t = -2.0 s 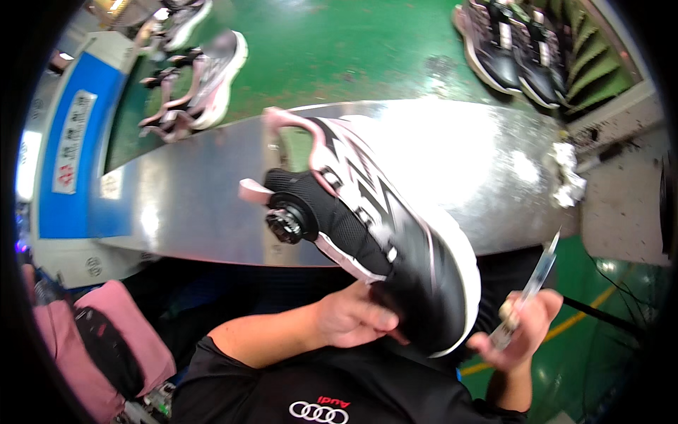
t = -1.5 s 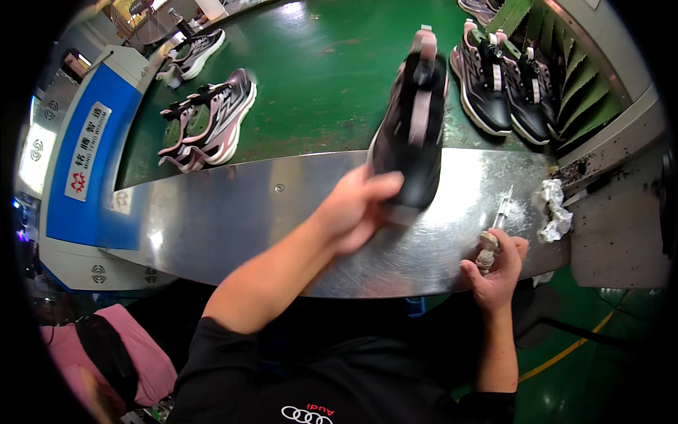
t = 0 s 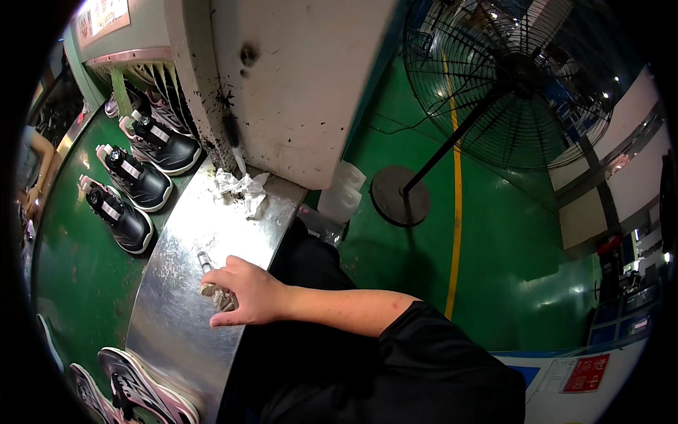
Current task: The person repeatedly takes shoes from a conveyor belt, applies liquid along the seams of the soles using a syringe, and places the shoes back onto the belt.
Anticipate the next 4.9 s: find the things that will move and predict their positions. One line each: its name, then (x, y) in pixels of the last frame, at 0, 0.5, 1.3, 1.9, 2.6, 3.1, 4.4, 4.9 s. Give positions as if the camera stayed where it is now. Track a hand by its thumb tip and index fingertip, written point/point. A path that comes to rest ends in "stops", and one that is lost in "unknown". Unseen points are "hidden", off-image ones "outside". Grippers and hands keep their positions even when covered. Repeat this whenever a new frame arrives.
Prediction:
clear syringe with wrapped plunger: (212, 276) (227, 312) (123, 382) (124, 390) (139, 370) (164, 362) (241, 378) (249, 377)
black and pink sneaker: (146, 390) (139, 387) (126, 411) (130, 409) (123, 401) (119, 387) (155, 377) (162, 380)
left hand: (140, 423)/(119, 413) (97, 359)/(97, 347) (151, 408)/(112, 369) (161, 408)/(115, 374) (141, 397)/(106, 357) (117, 386)/(108, 342) (104, 372)/(107, 351) (105, 373)/(107, 352)
right hand: (219, 326)/(206, 283) (235, 347)/(219, 305) (100, 398)/(106, 386) unknown

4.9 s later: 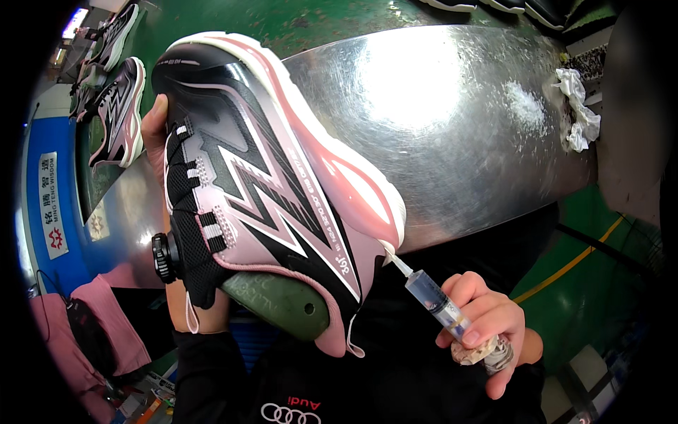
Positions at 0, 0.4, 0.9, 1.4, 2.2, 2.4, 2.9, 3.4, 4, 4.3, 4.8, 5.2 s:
clear syringe with wrapped plunger: (441, 307) (433, 289) (412, 267) (404, 277) (436, 371) (470, 388) (511, 380) (498, 357) (491, 343) (546, 353) (516, 138) (525, 146)
black and pink sneaker: (273, 191) (266, 204) (247, 201) (268, 230) (307, 238) (336, 237) (380, 223) (392, 199) (394, 177) (374, 190) (319, 138) outside
left hand: (151, 103)/(194, 71) (158, 132)/(197, 106) (151, 215)/(170, 188) (210, 306)/(217, 266) (322, 346)/(367, 282) (369, 337)/(401, 278) (429, 311)/(460, 237) (451, 287)/(474, 255) (460, 273)/(499, 241) (421, 304)/(458, 264) (299, 257)/(327, 163) (282, 74)/(277, 65)
right hand: (493, 398)/(468, 344) (475, 388)/(450, 324) (432, 372)/(424, 304) (417, 381)/(415, 317) outside/(442, 410) outside outside (430, 414)/(463, 395) (436, 380)/(459, 376) (456, 384)/(512, 377) (472, 191)/(509, 145) (479, 190)/(514, 145)

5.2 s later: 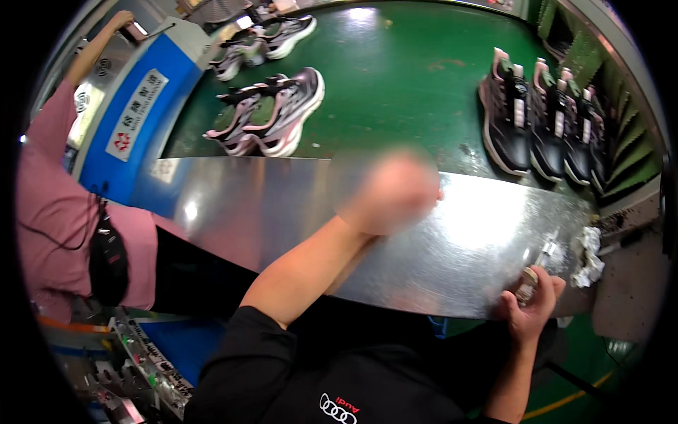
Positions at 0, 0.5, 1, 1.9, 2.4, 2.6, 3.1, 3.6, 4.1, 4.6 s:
clear syringe with wrapped plunger: (538, 270) (537, 267) (537, 270) (540, 293) (536, 302) (517, 285) (493, 282) (484, 277) (466, 268) (472, 278)
black and pink sneaker: (288, 111) (293, 109) (322, 201) (396, 210) (394, 251) (388, 245) (378, 245) (377, 239) (365, 236) (358, 227)
left hand: (417, 178)/(413, 169) (293, 128)/(270, 106) (328, 251)/(306, 195) (382, 135)/(390, 116) (380, 240)/(397, 170) (383, 262)/(403, 181) (385, 286)/(408, 198) (383, 279)/(404, 193) (377, 279)/(399, 189) (368, 267)/(395, 179)
right hand: (500, 294)/(531, 269) (500, 292)/(529, 270) (523, 284)/(544, 261) (525, 317)/(547, 286) (601, 378)/(569, 312) unknown

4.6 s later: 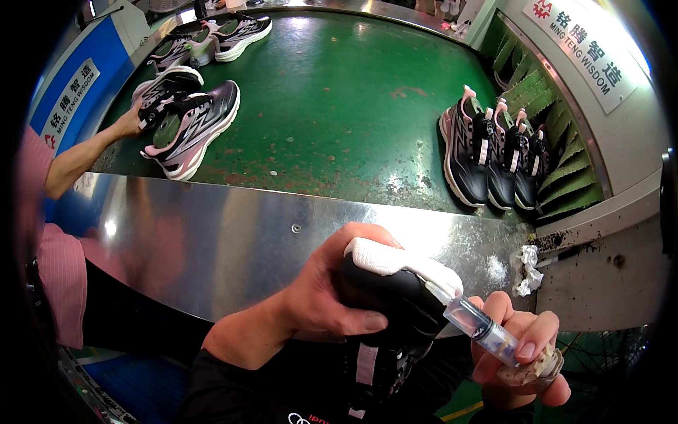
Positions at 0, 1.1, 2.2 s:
clear syringe with wrapped plunger: (485, 332) (461, 317) (441, 353)
black and pink sneaker: (397, 313) (373, 281) (367, 274)
left hand: (387, 334)/(393, 239) (345, 244)/(368, 196) (338, 189)/(371, 190)
right hand: (565, 391)/(525, 350) (520, 373)/(483, 335) (482, 409)/(460, 370)

